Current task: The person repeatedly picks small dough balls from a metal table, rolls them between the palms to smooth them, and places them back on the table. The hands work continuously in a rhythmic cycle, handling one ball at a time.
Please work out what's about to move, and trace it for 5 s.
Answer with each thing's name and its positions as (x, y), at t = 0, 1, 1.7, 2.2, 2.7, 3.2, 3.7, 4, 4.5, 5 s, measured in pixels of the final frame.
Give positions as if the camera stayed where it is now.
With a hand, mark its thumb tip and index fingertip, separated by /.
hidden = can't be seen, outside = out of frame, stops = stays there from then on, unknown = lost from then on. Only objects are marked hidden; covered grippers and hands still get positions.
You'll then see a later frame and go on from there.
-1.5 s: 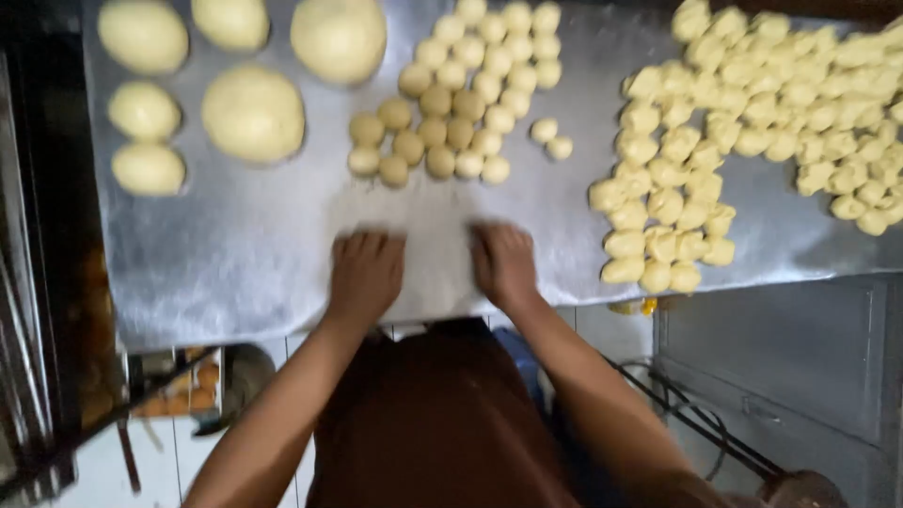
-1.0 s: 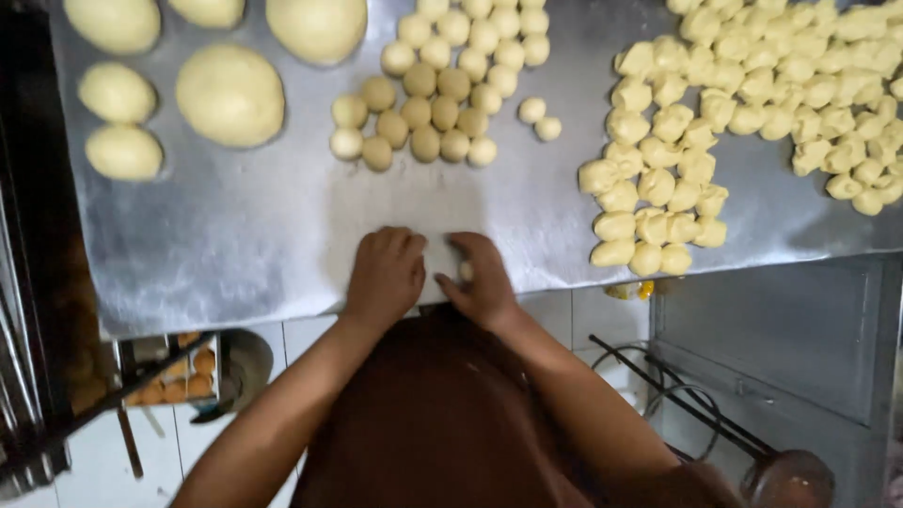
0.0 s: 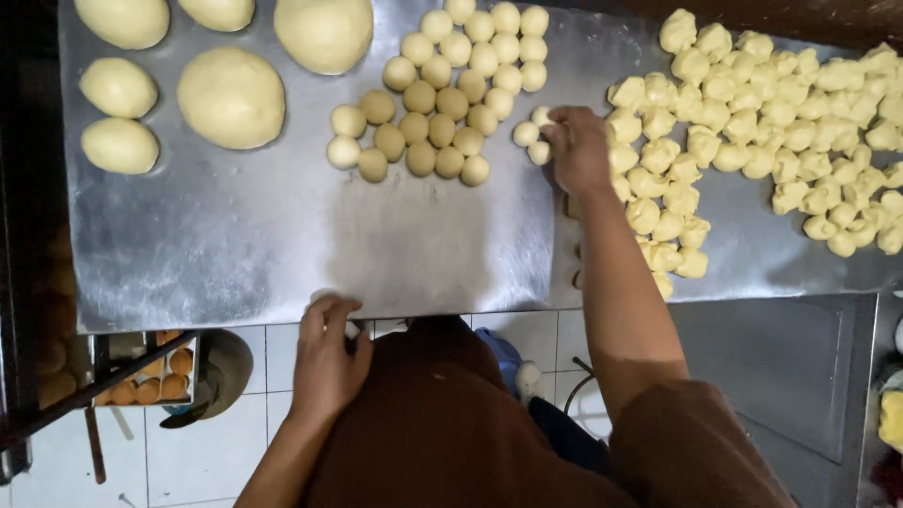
small dough piece: (573, 206) (428, 288) (382, 324) (391, 342) (395, 324) (432, 295) (459, 283) (471, 277) (463, 276) (453, 276)
left hand: (362, 332)/(359, 303) (396, 320)/(377, 270) (377, 327)/(384, 323) (394, 329)/(400, 321) (389, 315)/(380, 298) (324, 315)/(330, 311) (359, 250)/(358, 234) (362, 286)/(355, 277) (407, 258)/(406, 259) (380, 290)/(383, 259)
right hand: (550, 126)/(553, 117) (427, 312)/(423, 255) (401, 329)/(393, 310) (389, 348)/(380, 327) (387, 328)/(386, 300) (415, 306)/(418, 304) (461, 244)/(460, 228) (476, 264)/(477, 252) (411, 256)/(414, 237) (455, 300)/(481, 255)

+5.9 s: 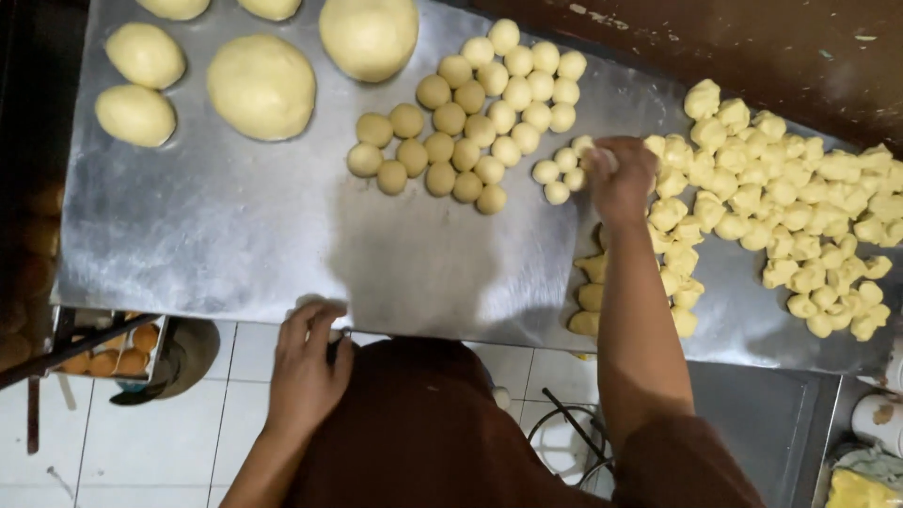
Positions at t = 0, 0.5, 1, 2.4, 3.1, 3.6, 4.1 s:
small dough piece: (584, 323) (584, 323) (592, 326) (412, 341) (388, 316) (397, 361) (400, 351)
small dough piece: (590, 296) (590, 296) (590, 296) (614, 318) (581, 305) stops
left hand: (343, 338)/(344, 309) (348, 334)/(343, 332) (351, 342)/(349, 341) (406, 323)/(405, 311) (382, 325)/(388, 289) (382, 383)/(400, 351) (388, 345)/(399, 351)
right hand: (591, 150)/(595, 145) (600, 299)/(619, 296) (585, 335)/(612, 326) (616, 339)/(640, 313) (397, 328)/(394, 310) (427, 358)/(412, 345) (426, 358)/(414, 346)

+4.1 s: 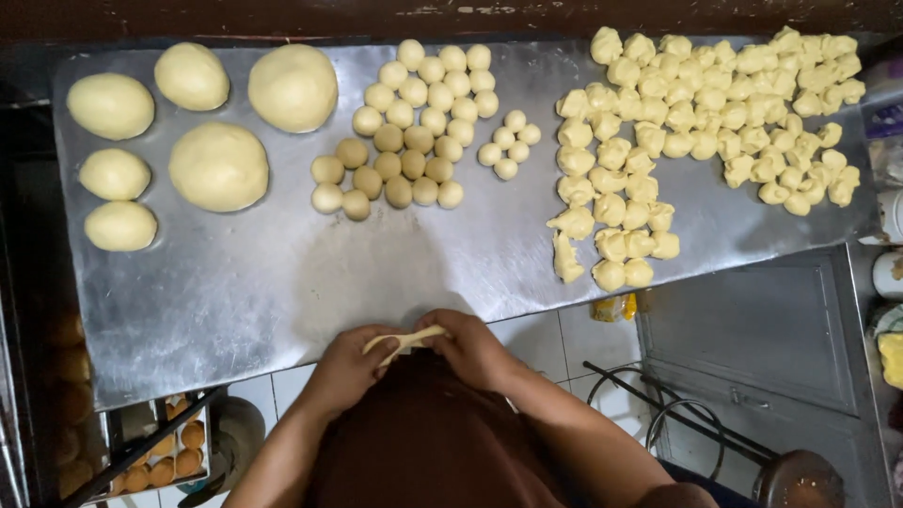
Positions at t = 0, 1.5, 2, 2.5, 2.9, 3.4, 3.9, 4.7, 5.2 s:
small dough piece: (406, 340) hidden hidden (442, 293) (438, 294) (559, 106) (543, 115) stops
small dough ball: hidden hidden hidden hidden (422, 291) (540, 98) (529, 102) stops
small dough piece: (566, 258) (566, 258) (566, 258) (566, 258) (566, 258) (566, 258) (568, 251) (412, 341) (413, 327)
left hand: (396, 339)/(408, 343) (398, 327)/(402, 312) (354, 298)/(349, 304) (401, 287)/(403, 272) (421, 311)/(401, 266) (389, 336)/(373, 312) (389, 337)/(381, 335) (393, 347)/(401, 348) (394, 323)/(400, 318)
right hand: (432, 340)/(418, 333) (408, 313)/(404, 291) (441, 272)/(441, 264) (419, 305)/(426, 266) (433, 299)/(421, 271) (544, 101)/(550, 89) (564, 255)/(582, 235) (424, 335)/(409, 331) (414, 325)/(408, 315)

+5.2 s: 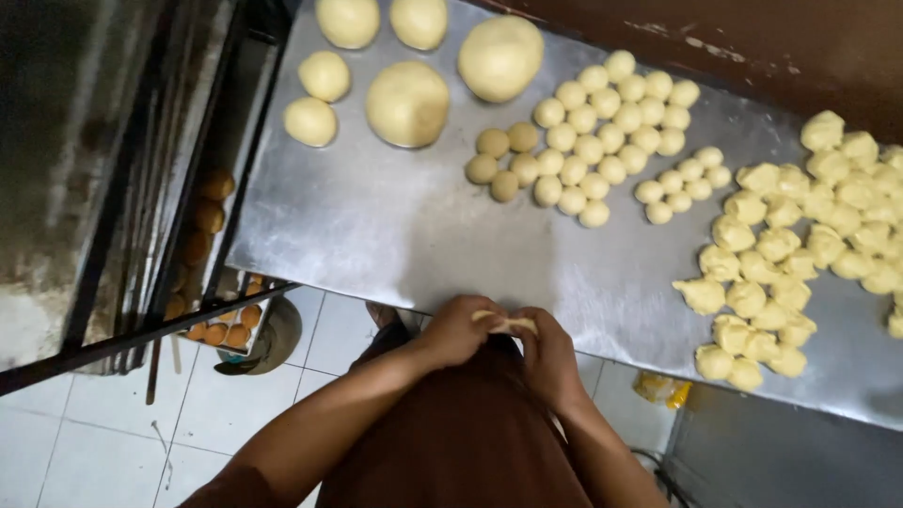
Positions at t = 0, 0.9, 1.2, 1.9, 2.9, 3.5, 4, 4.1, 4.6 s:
small dough piece: (505, 323) hidden hidden hidden (683, 236) (737, 163) stops
small dough ball: hidden hidden hidden hidden (665, 216) (728, 143) stops
small dough piece: (703, 295) (703, 295) (703, 295) (703, 295) (703, 295) (703, 295) (627, 332) (568, 337) (531, 327)
left hand: (500, 313)/(506, 311) (488, 305)/(489, 312) (509, 302)/(521, 297) (503, 295)/(511, 290) (532, 307)/(508, 277) (506, 318)/(494, 322) (570, 332)/(567, 298) (598, 353)/(601, 298) (556, 327)/(542, 327)
right hand: (518, 324)/(515, 312) (554, 330)/(545, 308) (537, 305)/(537, 283) (570, 309)/(571, 292) (693, 227)/(709, 207) (779, 277)/(765, 288) (644, 349)/(662, 318) (593, 358)/(591, 327) (559, 339)/(572, 324)

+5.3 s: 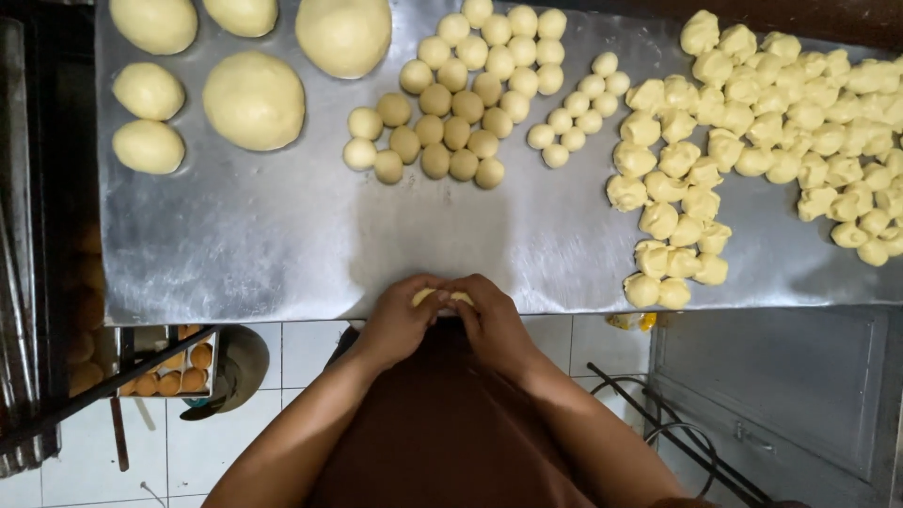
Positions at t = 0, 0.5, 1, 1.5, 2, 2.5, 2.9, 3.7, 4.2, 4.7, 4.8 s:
small dough piece: (442, 296) hidden hidden hidden hidden (499, 271) (587, 180) (633, 60) stops
small dough ball: hidden hidden hidden hidden hidden hidden (562, 162) (619, 43) stops
small dough piece: (659, 220) (659, 220) (659, 220) (659, 220) (659, 220) (659, 220) (659, 220) (534, 278) (451, 316) (449, 314) (446, 306)
left hand: (444, 288)/(452, 285) (451, 280)/(447, 271) (399, 256)/(394, 244) (450, 282)/(449, 281) (408, 252)/(405, 247) (493, 290)/(504, 237) (435, 296)/(417, 270) (429, 302)/(427, 292) (485, 312)/(475, 276) (442, 300)/(432, 304) (443, 300)/(429, 283)
right hand: (452, 301)/(443, 288) (457, 286)/(459, 274) (507, 256)/(504, 242) (457, 277)/(454, 256) (499, 247)/(503, 257) (501, 291)/(519, 248) (593, 166)/(589, 142) (626, 205)/(649, 170) (462, 336)/(447, 299) (436, 315)/(445, 303) (443, 313)/(442, 275)

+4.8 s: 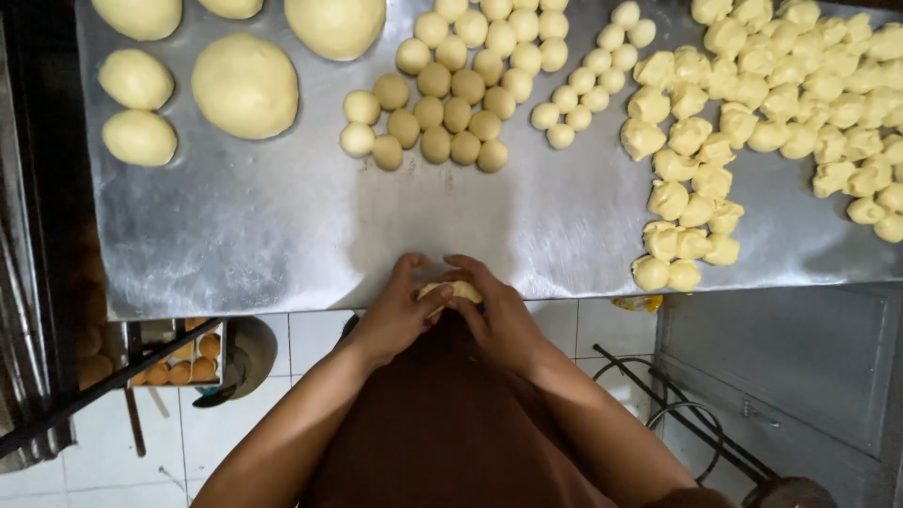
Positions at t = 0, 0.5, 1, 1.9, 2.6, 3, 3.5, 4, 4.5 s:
small dough piece: (451, 292) (451, 296) (499, 260) hidden (489, 263) (489, 263) (522, 211) (556, 157) (556, 157)
small dough ball: hidden hidden hidden hidden (411, 243) (472, 251) (538, 139) stops
rough dough piece: (642, 138) (642, 138) (642, 138) (642, 138) (642, 138) (642, 138) (642, 138) (653, 137) (463, 307)
left hand: (448, 287)/(434, 271) (443, 287)/(442, 290) (382, 264)/(386, 247) (434, 278)/(445, 258) (436, 253)/(434, 230) (451, 279)/(448, 228) (406, 297)/(393, 267) (406, 299)/(403, 274) (446, 314)/(454, 317)
right hand: (449, 302)/(447, 263) (441, 301)/(443, 293) (492, 264)/(483, 250) (471, 265)/(462, 240) (473, 277)/(493, 235) (476, 276)/(479, 234) (537, 149)/(543, 133) (637, 168)/(659, 137) (490, 310)/(479, 301)

